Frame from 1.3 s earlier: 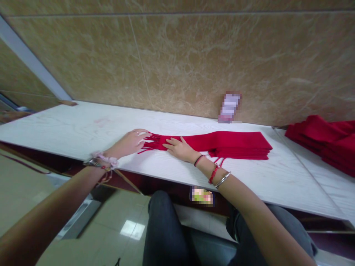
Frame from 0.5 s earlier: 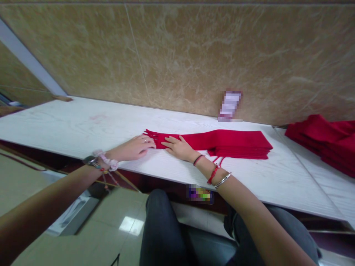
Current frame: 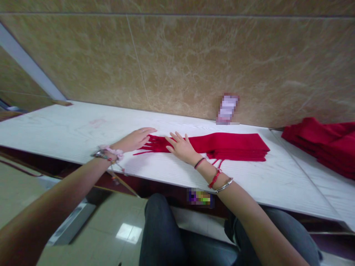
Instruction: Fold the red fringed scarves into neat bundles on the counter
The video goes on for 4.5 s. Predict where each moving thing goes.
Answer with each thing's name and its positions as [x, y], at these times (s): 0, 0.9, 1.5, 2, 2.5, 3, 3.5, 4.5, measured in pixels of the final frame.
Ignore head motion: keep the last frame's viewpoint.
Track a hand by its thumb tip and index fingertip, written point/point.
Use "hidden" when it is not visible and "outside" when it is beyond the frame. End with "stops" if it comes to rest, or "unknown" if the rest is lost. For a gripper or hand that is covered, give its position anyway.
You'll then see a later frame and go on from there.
red fringed scarf: [212, 143] [211, 143] [211, 143] [210, 144] [205, 141] [238, 142] [238, 144] [234, 144]
left hand: [148, 138]/[155, 133] [166, 143]/[171, 137] [168, 138]/[164, 139] [163, 139]/[160, 139] unknown
right hand: [166, 149]/[165, 140] [179, 155]/[175, 148] [172, 150]/[169, 152] [164, 145]/[164, 146] [195, 114]/[189, 110] [265, 134]/[269, 131] [272, 133]/[274, 134] [242, 144]/[238, 133]

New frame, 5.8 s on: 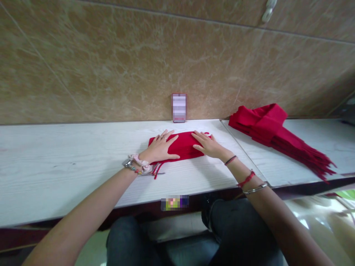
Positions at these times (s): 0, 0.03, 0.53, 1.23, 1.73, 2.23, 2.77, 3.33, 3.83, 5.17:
red fringed scarf: [185, 146] [184, 146] [175, 146] [174, 143] [173, 145] [168, 133] [156, 150] [158, 147] [149, 147] [132, 158]
left hand: [178, 157]/[177, 137] [177, 158]/[176, 137] [165, 149]/[175, 134] [160, 146]/[171, 137] [162, 141]/[173, 132] [143, 137]/[156, 126] [125, 161]/[140, 151] [135, 159]/[138, 143] unknown
right hand: [193, 146]/[191, 135] [193, 147]/[190, 135] [193, 150]/[197, 143] [191, 149]/[194, 152] [189, 145]/[190, 143] [207, 139]/[202, 138] [198, 160]/[192, 151] [188, 154]/[189, 141] [196, 157]/[195, 145] [211, 153]/[205, 146]

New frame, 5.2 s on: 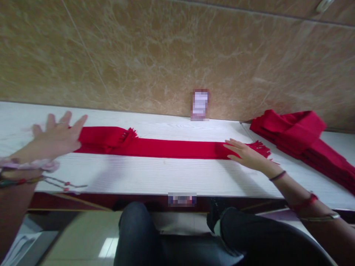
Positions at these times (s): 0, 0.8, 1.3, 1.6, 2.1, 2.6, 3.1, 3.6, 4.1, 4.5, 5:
red fringed scarf: [150, 148] [144, 147] [142, 147] [143, 145] [147, 147] [154, 147] [150, 147] [142, 146] stops
left hand: [95, 131]/[98, 117] [177, 157]/[189, 155] [176, 159]/[186, 159] [192, 152]/[197, 150] [199, 157]/[204, 147] [214, 158]/[217, 148] [210, 159]/[207, 146] [173, 153]/[176, 142] [162, 157]/[169, 150] [156, 156]/[169, 153] [160, 163]/[172, 157]
right hand: [228, 156]/[223, 147] [233, 160]/[224, 156] [232, 162]/[227, 162] [226, 158]/[221, 151] [241, 162]/[235, 153] [226, 154]/[222, 145] [254, 153]/[251, 145] [214, 155]/[211, 145] [192, 157]/[187, 150] [189, 158]/[183, 153] [192, 162]/[181, 158]

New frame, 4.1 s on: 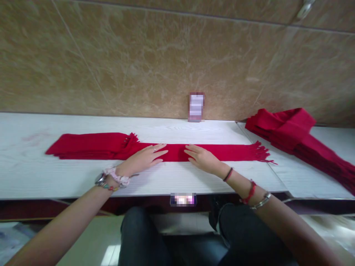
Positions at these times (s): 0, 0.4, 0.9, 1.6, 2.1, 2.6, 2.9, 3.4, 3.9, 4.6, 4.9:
red fringed scarf: [141, 148] [143, 147] [142, 150] [144, 151] [148, 151] [149, 151] [139, 152] [147, 156] [134, 158] [159, 150] [165, 150]
left hand: [162, 160]/[168, 152] [156, 158]/[169, 155] [161, 165]/[171, 158] [173, 155]/[177, 146] [185, 155]/[188, 146] [186, 153]/[188, 145] [168, 148]/[171, 141] [71, 146]/[66, 138] unknown
right hand: [191, 158]/[186, 151] [188, 158]/[182, 154] [191, 162]/[181, 160] [206, 157]/[204, 147] [237, 154]/[232, 148] [209, 153]/[206, 143] [192, 152]/[191, 148] [120, 149]/[115, 135] [115, 146]/[110, 145] [212, 132]/[202, 130] [238, 149]/[229, 146]

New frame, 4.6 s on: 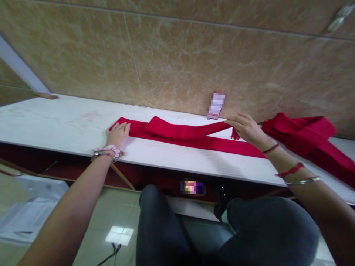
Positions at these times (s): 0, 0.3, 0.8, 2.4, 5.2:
red fringed scarf: [183, 135] [187, 137] [194, 137] [196, 137] [198, 136]
left hand: [128, 126]/[130, 125] [127, 126]/[126, 122] [176, 143]/[180, 131] [131, 118]/[132, 116] [158, 129]/[166, 122]
right hand: [232, 124]/[222, 123] [253, 144]/[244, 142] [254, 141]/[246, 136] [231, 146]/[221, 141] [282, 134]/[272, 125]

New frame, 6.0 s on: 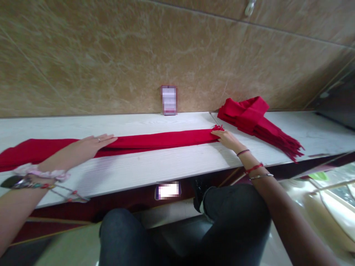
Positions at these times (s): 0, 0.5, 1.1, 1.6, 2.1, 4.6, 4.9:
red fringed scarf: [136, 143] [135, 142] [128, 138] [118, 140] [119, 140] [126, 143] [126, 143]
left hand: [99, 145]/[115, 140] [103, 148]/[117, 140] [138, 145]/[156, 141] [131, 146]/[150, 142] [144, 143]/[151, 136] [181, 139]/[183, 133] unknown
right hand: [218, 138]/[209, 134] [223, 139]/[212, 135] [215, 140]/[210, 138] [217, 139]/[208, 134] [219, 136]/[213, 133] [218, 136]/[214, 137] [219, 126]/[215, 126]

